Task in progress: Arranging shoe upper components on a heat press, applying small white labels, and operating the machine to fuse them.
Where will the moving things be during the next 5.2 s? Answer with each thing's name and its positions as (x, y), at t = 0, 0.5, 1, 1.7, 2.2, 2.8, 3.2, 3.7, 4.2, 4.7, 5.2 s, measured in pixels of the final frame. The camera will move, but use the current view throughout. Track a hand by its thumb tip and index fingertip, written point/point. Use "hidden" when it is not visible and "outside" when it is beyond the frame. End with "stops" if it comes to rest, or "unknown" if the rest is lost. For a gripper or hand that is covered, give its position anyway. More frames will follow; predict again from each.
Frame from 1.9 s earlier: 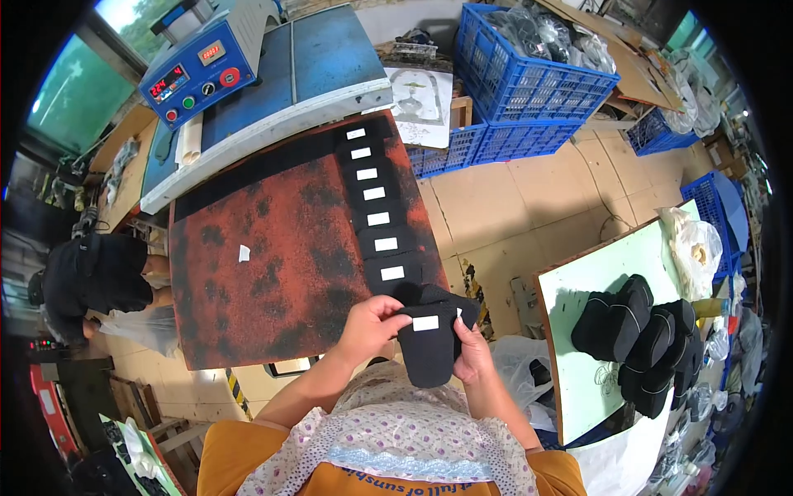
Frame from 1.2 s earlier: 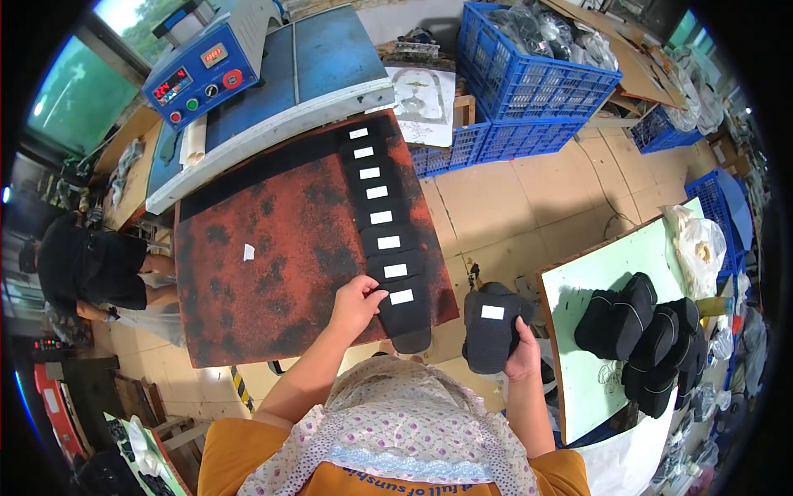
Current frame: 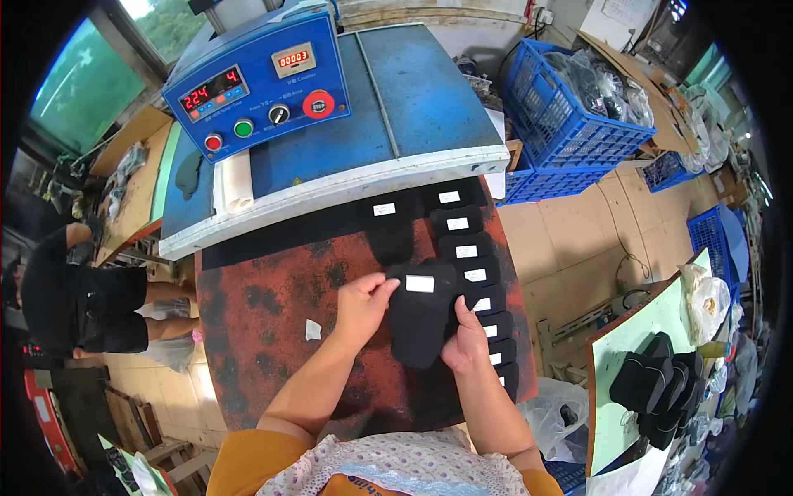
small stack of black shoe tongues: (434, 312) (439, 328) (445, 329) (459, 347) (469, 348) (473, 366) (482, 376) hidden hidden hidden hidden
black shoe tongue with white label: (419, 305) (392, 239) stops
black shoe tongue with white label: hidden (432, 331) (397, 266) stops
black shoe tongue with white label: hidden hidden hidden hidden hidden hidden hidden (425, 389) (434, 412) stops
left hand: (393, 283)/(386, 289) (399, 281)/(393, 273) (396, 285)/(386, 273) (373, 283)/(363, 276) (386, 309)/(374, 298) (394, 337)/(383, 325) (402, 358)/(392, 348) (400, 376)/(393, 365) (432, 368)/(432, 352) (631, 361)/(626, 346) (638, 389)/(640, 367)
right hand: (463, 297)/(448, 290) (470, 307)/(466, 296) (481, 313)/(463, 303) (492, 330)/(486, 318) (507, 333)/(487, 324) (508, 347)/(490, 337) (506, 358)/(495, 350) (465, 405)/(459, 390) (534, 438)/(533, 432) (605, 443)/(604, 438) (644, 388)/(639, 373)

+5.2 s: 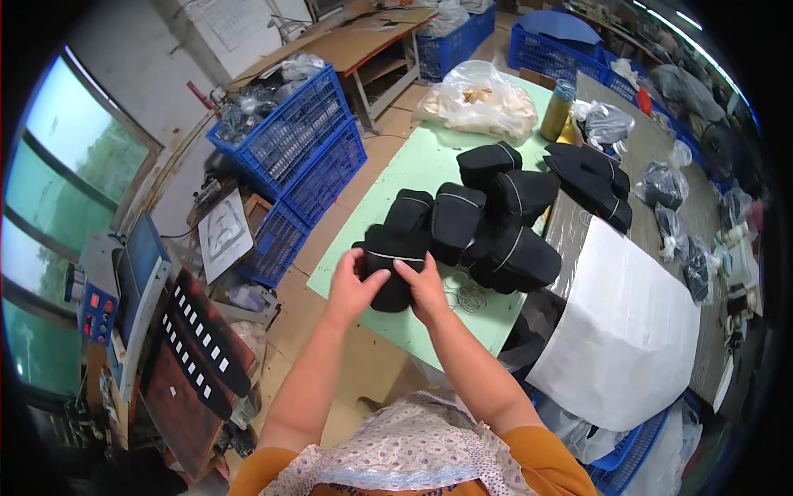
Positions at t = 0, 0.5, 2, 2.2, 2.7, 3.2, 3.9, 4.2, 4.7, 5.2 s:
thick stack of black shoe tongues: (394, 260) (459, 361) (455, 362) (406, 370) (307, 400) (262, 424) (187, 445) (187, 450) (158, 430) (172, 387)
left hand: (380, 272)/(366, 253) (413, 310)/(409, 316) (427, 366)/(426, 350) (381, 374)/(384, 351) (303, 413)/(291, 403) (251, 423)/(240, 407) (178, 448)/(177, 446) (178, 451)/(179, 449) (154, 430)/(153, 422) (169, 388)/(158, 384)
right hand: (401, 261)/(412, 249) (479, 355)/(451, 337) (452, 343)/(444, 337) (422, 357)/(419, 342) (322, 408)/(326, 372) (272, 423)/(277, 397) (185, 439)/(191, 420) (184, 442)/(191, 427) (158, 420)/(164, 414) (174, 382)/(182, 376)

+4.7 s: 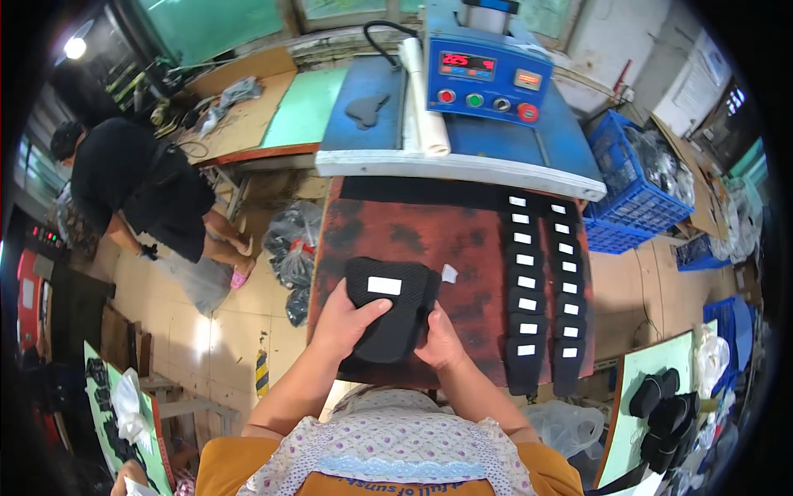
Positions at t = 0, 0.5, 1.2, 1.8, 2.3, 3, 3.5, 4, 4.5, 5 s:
thick stack of black shoe tongues: (392, 308) (486, 294) (512, 296) (507, 290) (512, 292) (519, 293) (501, 298) (516, 312) (502, 325) (520, 329)
black shoe tongue with white label: hidden hidden (469, 218) (474, 199) stops
black shoe tongue with white label: hidden hidden hidden (508, 275) (481, 237) (475, 218) stops
black shoe tongue with white label: hidden hidden hidden hidden hidden (468, 256) (478, 240) stops
black shoe tongue with white label: hidden hidden hidden hidden hidden hidden (500, 286) (477, 275) (479, 262) (479, 262)
black shoe tongue with white label: hidden hidden hidden hidden hidden hidden hidden hidden (506, 314) (468, 299)
left hand: (386, 303)/(378, 277) (475, 284)/(461, 257) (452, 211)/(449, 214) (483, 262)/(478, 256) (453, 221)/(449, 223) (447, 238)/(441, 234) (474, 271)/(470, 270) (453, 266)/(444, 259) (486, 302)/(484, 299) (449, 286)/(441, 283)
right hand: (434, 314)/(407, 286) (507, 300)/(487, 284) (531, 300)/(515, 288) (521, 286)/(512, 274) (530, 292)/(523, 279) (542, 290)/(520, 282) (522, 291)/(508, 283) (540, 306)/(520, 298) (521, 315)/(502, 308) (544, 326)/(526, 317)

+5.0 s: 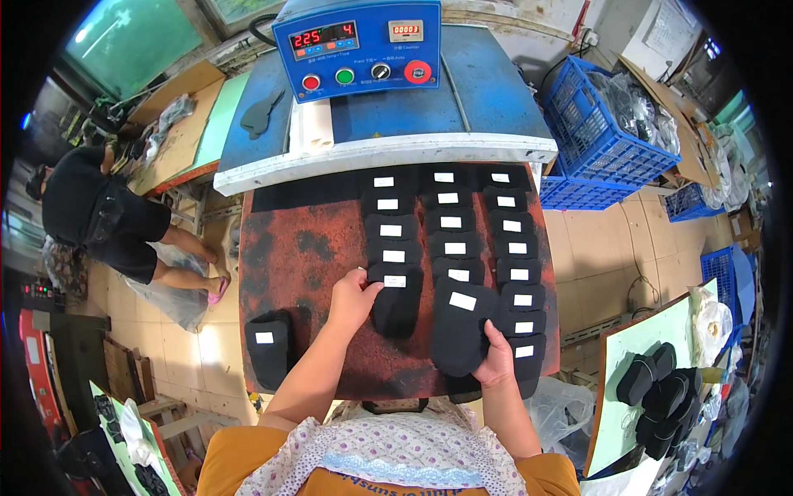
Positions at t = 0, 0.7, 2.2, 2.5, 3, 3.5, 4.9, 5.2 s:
thick stack of black shoe tongues: (462, 325) (470, 341) (479, 391) (413, 366) (380, 287) (360, 284) hidden hidden
black shoe tongue with white label: hidden hidden hidden (406, 372) (332, 215) (322, 194) stops
black shoe tongue with white label: hidden hidden hidden hidden hidden (341, 278) (329, 214) (329, 214)
left hand: (377, 284)/(369, 282) (377, 306)/(370, 302) (387, 354)/(379, 344) (386, 362)/(382, 354) (319, 207)/(318, 211) (332, 250)/(330, 250) (324, 256)/(322, 248) (311, 257)/(305, 250)
right hand: (489, 320)/(470, 310) (490, 334)/(484, 321) (515, 389)/(494, 372) (446, 350)/(436, 339) (427, 276)/(400, 263) (390, 263)/(376, 257) (375, 276)/(373, 269) (328, 330)/(341, 313)

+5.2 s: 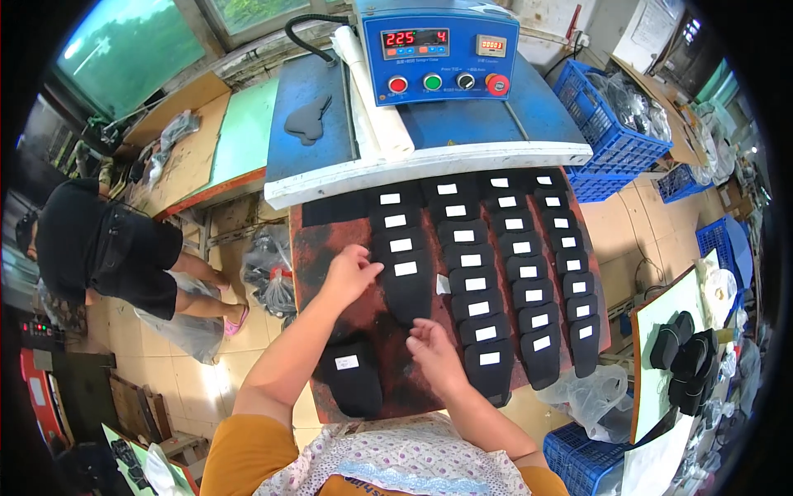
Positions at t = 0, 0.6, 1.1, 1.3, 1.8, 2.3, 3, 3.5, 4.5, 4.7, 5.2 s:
half stack of black shoe tongues: (353, 374) (366, 369) (461, 364) (485, 364) (463, 370) (494, 362) (504, 370) (507, 379) (398, 333) (388, 313) (392, 306)
black shoe tongue with white label: hidden hidden (423, 333) (412, 305) (413, 302) (413, 293) stops
black shoe tongue with white label: hidden hidden hidden hidden hidden hidden hidden hidden hidden (384, 311) (349, 243)
left hand: (375, 269)/(365, 262) (352, 364)/(341, 342) (399, 328)/(394, 323) (390, 299)/(390, 300) (394, 301)/(387, 294) (397, 321)/(394, 316) (397, 340)/(392, 335) (404, 363)/(398, 360) (325, 211)/(318, 213) (363, 272)/(358, 268) (337, 240)/(328, 230)
right hand: (409, 341)/(417, 322) (375, 360)/(370, 341) (474, 355)/(448, 340) (513, 359)/(487, 341) (485, 360)/(466, 344) (516, 357)/(496, 343) (516, 362)/(507, 348) (530, 371)/(508, 358) (430, 318)/(410, 309) (417, 299)/(406, 292) (429, 293)/(404, 286)

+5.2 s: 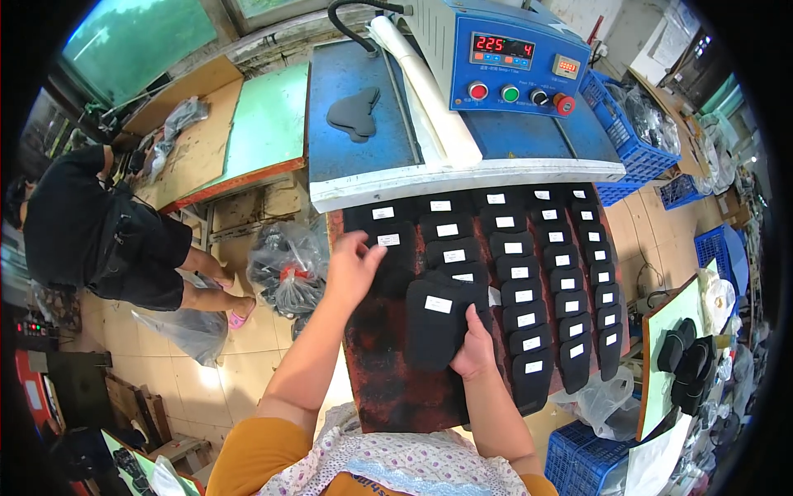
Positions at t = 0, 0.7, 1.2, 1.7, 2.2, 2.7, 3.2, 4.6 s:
half stack of black shoe tongues: (441, 321) (441, 328) (453, 333) (469, 347) (470, 355) (466, 382) (466, 397) hidden
black shoe tongue with white label: (435, 322) (396, 272) (396, 272) (396, 272) (396, 272) (396, 272) (396, 272) hidden
black shoe tongue with white label: hidden (430, 328) (400, 312) (402, 299) (402, 299) (402, 299) (402, 299) hidden
black shoe tongue with white label: hidden hidden hidden (412, 341) (405, 326) (405, 326) (405, 326) hidden
black shoe tongue with white label: hidden hidden hidden hidden (427, 370) (406, 342) (406, 342) hidden
black shoe tongue with white label: hidden hidden hidden hidden hidden (442, 380) (412, 377) hidden
left hand: (375, 250)/(364, 238) (404, 306)/(398, 291) (371, 299)/(358, 286) (387, 323)/(378, 323) (403, 351)/(398, 342) (419, 370)/(413, 364) (392, 374)/(381, 367) (574, 405)/(574, 400)
right hand: (473, 305)/(446, 298) (469, 313)/(453, 304) (488, 319)/(463, 308) (505, 330)/(476, 320) (489, 346)/(464, 339) (473, 363)/(450, 361) (491, 382)/(475, 374) (610, 469)/(600, 463)

